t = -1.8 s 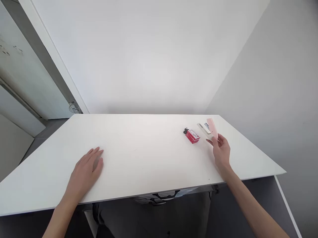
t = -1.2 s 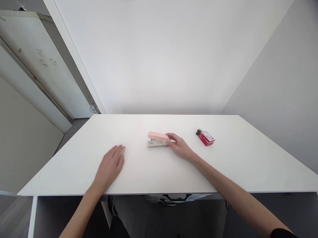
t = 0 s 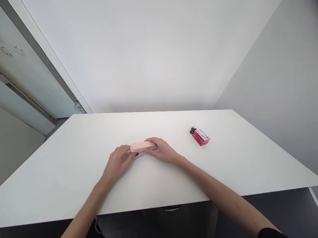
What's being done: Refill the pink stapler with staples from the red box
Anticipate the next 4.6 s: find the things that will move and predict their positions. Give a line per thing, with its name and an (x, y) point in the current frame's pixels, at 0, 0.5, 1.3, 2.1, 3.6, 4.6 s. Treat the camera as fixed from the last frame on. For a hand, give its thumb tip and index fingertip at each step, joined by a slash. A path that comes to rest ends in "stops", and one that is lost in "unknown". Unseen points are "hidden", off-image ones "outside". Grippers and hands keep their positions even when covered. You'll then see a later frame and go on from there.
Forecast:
pink stapler: (143, 147) (147, 144) (147, 144) stops
red and white staple box: (201, 136) (201, 136) (201, 136) (201, 136) (201, 136) (192, 158)
black binder clip: (192, 130) (192, 130) (192, 130) (192, 130) (192, 130) (183, 152)
left hand: (135, 152)/(137, 151) (142, 147)/(143, 150) (145, 150)/(144, 152) (142, 149)/(141, 147) (131, 145)/(130, 137) (112, 142)/(114, 138)
right hand: (146, 151)/(144, 144) (147, 148)/(148, 143) (146, 148)/(146, 143) (159, 130)/(157, 129) (178, 133)/(176, 127) (187, 158)/(179, 152)

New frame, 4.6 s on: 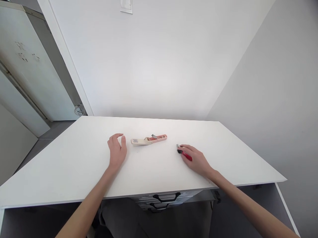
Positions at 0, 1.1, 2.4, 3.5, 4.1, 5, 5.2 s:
red and white staple box: (187, 155) (109, 147) (115, 152) (146, 148) (143, 145) (145, 156) (147, 159)
black binder clip: (179, 150) (100, 145) hidden (99, 142) stops
left hand: (123, 138)/(123, 136) (102, 144)/(104, 141) (107, 148)/(107, 142) (146, 152)/(144, 145) (146, 151)/(143, 143) (141, 146)/(143, 147) (143, 148)/(142, 150)
right hand: (183, 155)/(176, 150) (107, 147)/(104, 141) (112, 156)/(108, 148) (147, 152)/(146, 148) (150, 146)/(149, 146) (158, 139)/(159, 137) (161, 136)/(159, 134)

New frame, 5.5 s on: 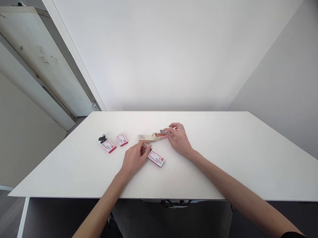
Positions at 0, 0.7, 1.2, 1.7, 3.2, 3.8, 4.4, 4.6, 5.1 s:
right hand: (170, 134)/(163, 132) (171, 134)/(162, 133) (171, 135)/(162, 133) (172, 135)/(162, 133) (171, 134)/(164, 133) (170, 136)/(163, 132) (166, 135)/(166, 134) (166, 135)/(167, 134) (167, 133)/(169, 135)

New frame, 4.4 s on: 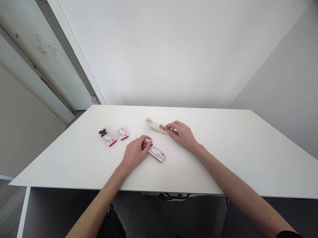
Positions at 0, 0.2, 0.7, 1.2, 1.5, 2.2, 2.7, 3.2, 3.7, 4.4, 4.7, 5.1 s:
red and white staple box: (157, 153) (157, 154) (156, 154) (157, 154) (159, 154) (159, 154) (155, 146) (156, 142) (156, 143) (154, 143) (148, 143) (103, 148)
left hand: (151, 141)/(151, 142) (152, 141)/(151, 142) (151, 141)/(151, 142) (150, 140)/(150, 141) (150, 139)/(150, 141) (151, 139)/(151, 141) (148, 136)/(145, 136) (148, 137)/(147, 137) (150, 138)/(148, 140) (149, 138)/(151, 137) (145, 137)/(146, 136) (98, 144)/(99, 141)
right hand: (167, 131)/(166, 129) (167, 130)/(168, 129) (168, 128)/(170, 130) (172, 124)/(173, 127) (159, 138)/(161, 140) (155, 142)/(155, 145) (154, 152)/(153, 145) (155, 146)/(154, 142) (154, 148)/(152, 141) (152, 155)/(153, 140) (153, 155)/(154, 141) (155, 151)/(154, 144)

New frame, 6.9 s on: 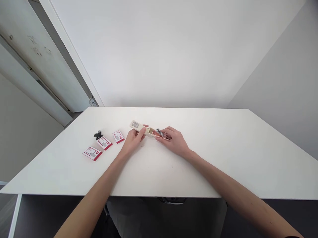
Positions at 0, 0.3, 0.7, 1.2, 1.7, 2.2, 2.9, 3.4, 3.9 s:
pink stapler: (150, 131) (148, 128) (155, 130) (157, 133) (155, 131) (153, 130) (152, 135) (126, 122) (116, 123)
left hand: (147, 127)/(148, 128) (140, 125)/(144, 129) (150, 131)/(152, 131) (154, 135)/(156, 134) (152, 133)/(152, 134) (145, 129)/(140, 120) (158, 140)/(156, 131) (138, 131)/(141, 125) (130, 132)/(131, 122)
right hand: (157, 137)/(159, 136) (162, 130)/(164, 123) (164, 127)/(163, 124) (162, 131)/(161, 127) (158, 136)/(157, 129) (159, 135)/(159, 132) (158, 138)/(158, 128) (160, 138)/(160, 130) (161, 138)/(160, 132)

